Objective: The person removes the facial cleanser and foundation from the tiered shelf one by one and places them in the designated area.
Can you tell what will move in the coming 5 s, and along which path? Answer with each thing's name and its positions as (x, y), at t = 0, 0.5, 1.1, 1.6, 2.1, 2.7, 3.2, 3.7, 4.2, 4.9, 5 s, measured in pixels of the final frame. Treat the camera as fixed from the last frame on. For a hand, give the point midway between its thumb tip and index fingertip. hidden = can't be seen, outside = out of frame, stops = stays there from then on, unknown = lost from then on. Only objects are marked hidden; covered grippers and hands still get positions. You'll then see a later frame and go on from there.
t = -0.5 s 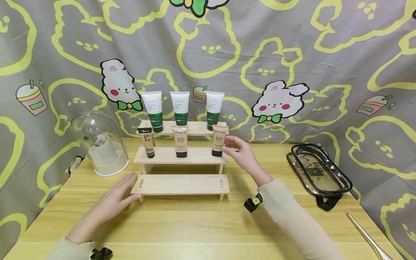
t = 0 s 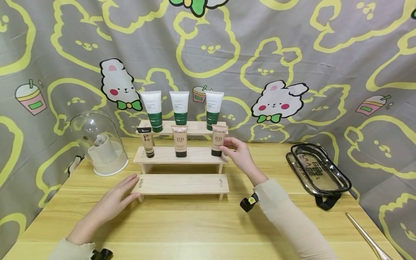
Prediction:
pink BB cream tube with black cap: (218, 141) (218, 141) (225, 142) (246, 151) (247, 170) (242, 175) (243, 176) (244, 177) stops
right hand: (221, 144) (221, 145) (228, 146) (247, 157) (250, 174) (244, 176) (245, 177) (246, 177) (251, 164) (217, 142) (210, 142)

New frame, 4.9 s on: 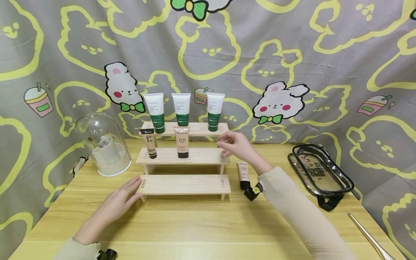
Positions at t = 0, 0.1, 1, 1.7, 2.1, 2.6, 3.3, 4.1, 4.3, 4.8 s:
pink BB cream tube with black cap: (182, 142) (182, 142) (182, 142) (182, 142) (187, 142) (213, 140) (257, 155) (267, 171) (267, 173) (266, 176)
right hand: (218, 142) (211, 142) (185, 145) (184, 146) (189, 145) (215, 143) (260, 159) (271, 173) stops

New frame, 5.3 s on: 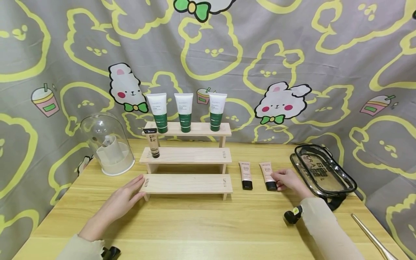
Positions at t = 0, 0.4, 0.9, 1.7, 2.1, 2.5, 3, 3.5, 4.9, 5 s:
beige and black foundation tube: (153, 143) (153, 143) (153, 143) (153, 143) (153, 143) (153, 143) (152, 143) (153, 143) (208, 149) (217, 150)
right hand: (273, 177) (274, 177) (269, 158) (199, 143) (174, 145) (162, 145) (153, 143) (152, 142) (209, 150) (218, 150)

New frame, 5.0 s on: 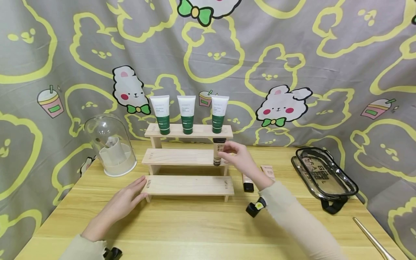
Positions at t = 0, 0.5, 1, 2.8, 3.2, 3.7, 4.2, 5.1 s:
beige and black foundation tube: (218, 152) (256, 158) (287, 166) (289, 179) stops
right hand: (219, 152) (259, 158) (289, 167) (293, 177) (293, 176) (290, 151) (263, 124) (227, 101)

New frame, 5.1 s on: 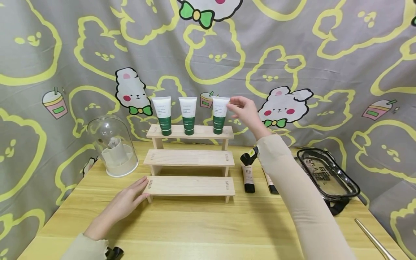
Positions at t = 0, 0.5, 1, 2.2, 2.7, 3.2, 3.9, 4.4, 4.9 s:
white and green facial cleanser tube: (220, 116) (220, 116) (221, 116) (255, 152) (255, 182) (256, 210) (256, 221) (256, 224) (257, 228)
right hand: (228, 102) (226, 102) (228, 103) (265, 140) (264, 170) (261, 195) (260, 204) (258, 205) (258, 210)

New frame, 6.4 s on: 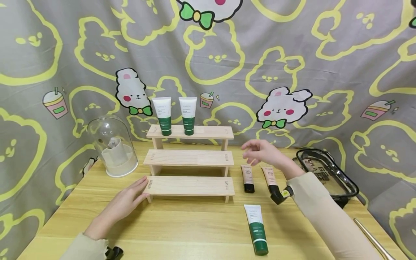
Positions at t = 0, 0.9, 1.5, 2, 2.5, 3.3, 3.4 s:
white and green facial cleanser tube: (188, 116) (188, 116) (188, 116) (190, 116) (191, 116) (221, 126) (230, 132)
right hand: (243, 153) (205, 111) (192, 101) (194, 100) (199, 103) (233, 111) (242, 118)

